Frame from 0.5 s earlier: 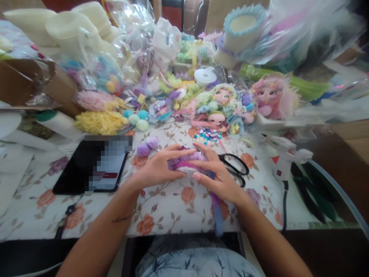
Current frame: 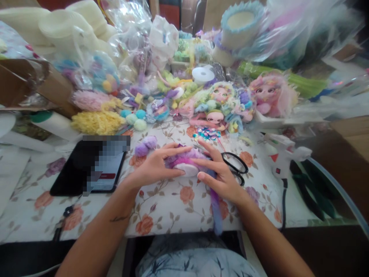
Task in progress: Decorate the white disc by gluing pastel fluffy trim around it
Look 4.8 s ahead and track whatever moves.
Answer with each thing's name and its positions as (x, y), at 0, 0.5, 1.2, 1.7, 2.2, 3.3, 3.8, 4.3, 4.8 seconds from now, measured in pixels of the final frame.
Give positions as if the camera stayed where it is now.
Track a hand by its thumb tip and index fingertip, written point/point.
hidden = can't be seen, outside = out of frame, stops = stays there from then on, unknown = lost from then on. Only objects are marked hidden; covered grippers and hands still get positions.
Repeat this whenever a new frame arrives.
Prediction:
right hand: (196, 175)/(188, 161) (197, 176)/(188, 162) (200, 174)/(191, 164) (200, 178)/(191, 165) (196, 177)/(186, 164) (184, 178)/(179, 166) (193, 180)/(184, 166) (199, 180)/(190, 166) (201, 180)/(192, 165)

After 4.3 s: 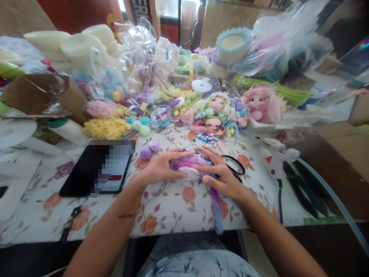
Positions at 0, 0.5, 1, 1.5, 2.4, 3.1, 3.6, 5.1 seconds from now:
white disc with pastel fluffy trim: (188, 168) (187, 167) (186, 166) (186, 166) (188, 166) (188, 169) (188, 163) (186, 151)
left hand: (189, 177)/(192, 152) (187, 173)/(190, 149) (187, 172)/(188, 149) (186, 170)/(188, 148) (188, 173)/(192, 150) (188, 177)/(195, 157) (185, 170)/(191, 150) (185, 160)/(179, 139)
right hand: (201, 179)/(192, 167) (203, 179)/(194, 166) (200, 183)/(194, 167) (199, 187)/(196, 172) (202, 168)/(193, 160) (192, 183)/(187, 168) (203, 176)/(198, 168) (198, 164)/(196, 148)

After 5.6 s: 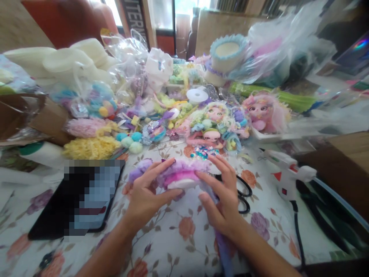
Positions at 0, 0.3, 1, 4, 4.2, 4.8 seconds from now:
white disc with pastel fluffy trim: (183, 177) (182, 179) (183, 179) (198, 178) (197, 180) (196, 184)
left hand: (180, 188)/(171, 161) (180, 190)/(171, 161) (184, 186)/(175, 157) (186, 200)/(186, 195) (188, 187)/(185, 175) (187, 191)/(187, 186)
right hand: (201, 191)/(195, 176) (198, 198)/(193, 179) (208, 174)/(211, 160) (194, 190)/(204, 161) (193, 190)/(203, 161) (190, 195)/(197, 163)

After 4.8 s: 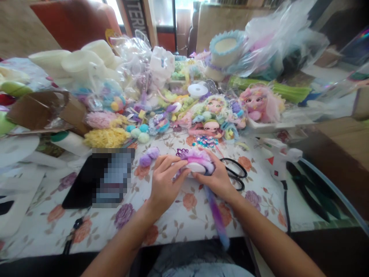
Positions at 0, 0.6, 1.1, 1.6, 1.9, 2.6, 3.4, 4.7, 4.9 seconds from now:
white disc with pastel fluffy trim: (197, 164) (197, 163) (195, 164) (196, 165) (195, 165) (194, 164) (194, 164) (185, 166) (185, 165)
left hand: (189, 168)/(189, 164) (188, 168)/(190, 161) (189, 168)/(187, 162) (189, 171)/(193, 163) (190, 169)/(188, 162) (189, 168)/(187, 158) (176, 160)/(167, 148) (186, 175)/(175, 153) (185, 173)/(174, 152)
right hand: (192, 173)/(198, 148) (192, 173)/(199, 148) (192, 174)/(199, 148) (192, 174)/(198, 148) (192, 174)/(198, 148) (191, 175)/(197, 147) (193, 172)/(200, 145) (186, 177)/(188, 140) (185, 174)/(191, 140)

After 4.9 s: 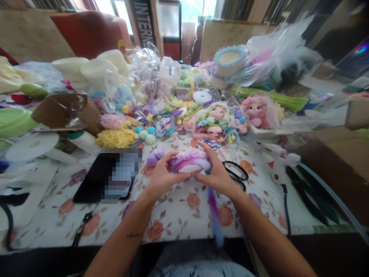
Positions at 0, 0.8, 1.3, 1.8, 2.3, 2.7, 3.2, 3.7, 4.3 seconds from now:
white disc with pastel fluffy trim: (191, 165) (179, 155) (181, 158) (187, 158) (194, 158) (197, 157) (188, 162) (183, 158) (183, 161)
left hand: (191, 172)/(180, 153) (176, 161)/(167, 148) (180, 160)/(166, 147) (188, 167)/(174, 150) (192, 169)/(180, 148) (193, 165)/(192, 141) (179, 166)/(180, 147) (171, 162)/(179, 145) (184, 169)/(179, 150)
right hand: (191, 173)/(197, 142) (194, 178)/(182, 172) (155, 214)/(150, 206) (186, 174)/(198, 136) (192, 170)/(200, 141) (196, 169)/(204, 139) (198, 167)/(204, 140) (186, 161)/(192, 138) (192, 140)/(190, 134)

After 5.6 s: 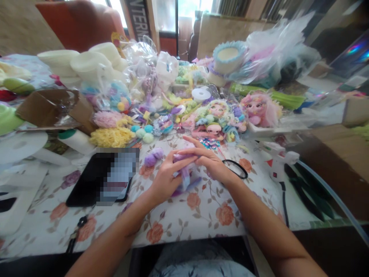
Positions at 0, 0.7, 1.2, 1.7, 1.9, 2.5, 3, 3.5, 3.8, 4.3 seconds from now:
white disc with pastel fluffy trim: (184, 165) (185, 162) (183, 160) (186, 151) (178, 148) (170, 142) (168, 140) (172, 140) (172, 140) (168, 142)
white hot glue gun: (279, 157) (279, 157) (279, 157) (279, 157) (279, 157) (279, 157) (279, 157) (280, 156) (280, 156) (226, 161)
left hand: (185, 171)/(196, 158) (186, 170)/(191, 152) (181, 169)/(191, 158) (177, 164)/(190, 151) (173, 160)/(183, 145) (167, 155)/(175, 141) (171, 152)/(172, 137) (172, 154)/(176, 140) (172, 154)/(177, 141) (169, 151)/(172, 139)
right hand: (194, 160)/(179, 154) (195, 165)/(187, 164) (192, 161)/(182, 156) (213, 160)/(206, 146) (235, 167)/(231, 161) (170, 174)/(169, 172) (170, 212)/(161, 203) (279, 170)/(283, 167) (269, 166)/(273, 171) (214, 175)/(207, 169)

